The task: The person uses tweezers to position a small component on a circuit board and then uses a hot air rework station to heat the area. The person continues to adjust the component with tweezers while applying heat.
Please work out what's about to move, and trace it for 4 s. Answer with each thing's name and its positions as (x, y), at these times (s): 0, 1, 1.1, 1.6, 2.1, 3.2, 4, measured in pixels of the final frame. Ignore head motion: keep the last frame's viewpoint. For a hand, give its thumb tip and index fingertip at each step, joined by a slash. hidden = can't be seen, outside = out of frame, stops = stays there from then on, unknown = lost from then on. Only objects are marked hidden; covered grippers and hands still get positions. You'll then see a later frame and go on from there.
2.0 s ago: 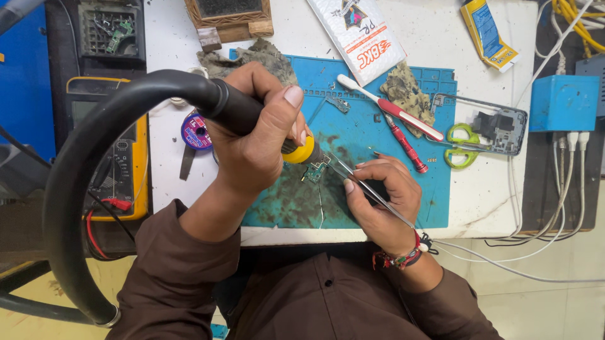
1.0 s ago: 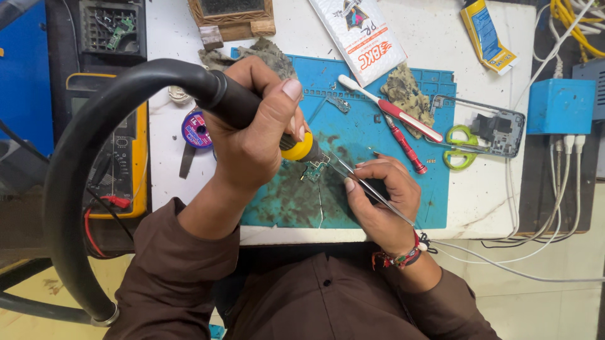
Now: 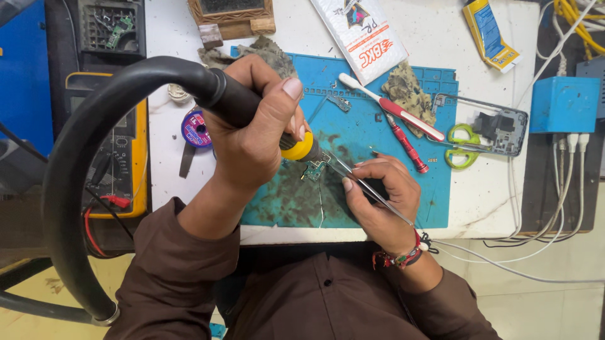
black and yellow hot air gun: (257, 113) (258, 113) (258, 113) (257, 113) (256, 111) (163, 224) outside
left hand: (292, 84)/(276, 111) (291, 85)/(277, 110) (291, 85)/(277, 110) (291, 84)/(277, 110) (292, 83)/(276, 110) (54, 218)/(151, 215) outside/(29, 210)
right hand: (347, 181)/(357, 174) (349, 180)/(358, 173) (349, 181)/(358, 174) (349, 180)/(358, 173) (350, 180)/(360, 172) (362, 175)/(371, 170) (358, 182)/(367, 173)

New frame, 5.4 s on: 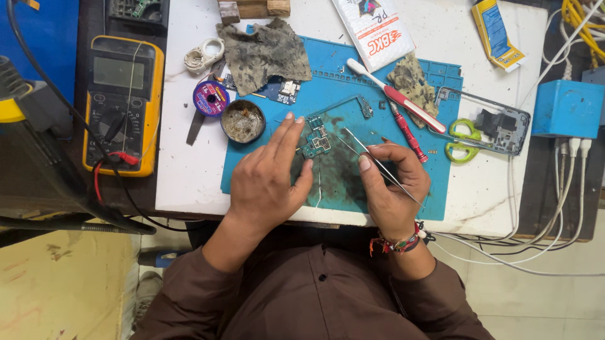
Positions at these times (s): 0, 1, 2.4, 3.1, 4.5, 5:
metal tweezers: (379, 165) (377, 160) (339, 186) (349, 184) (378, 166) (378, 166)
round metal flux tin: (243, 121) (245, 119) (297, 157) (292, 152) (230, 116) (230, 116)
left hand: (308, 164)/(297, 122) (266, 139)/(221, 105) (309, 181)/(276, 145) (307, 174)/(271, 137) (305, 160)/(303, 143) (304, 160)/(302, 144)
right hand: (364, 159)/(374, 151) (362, 159)/(373, 145) (318, 182)/(323, 170) (333, 181)/(340, 171) (360, 162)/(367, 151) (361, 162)/(367, 150)

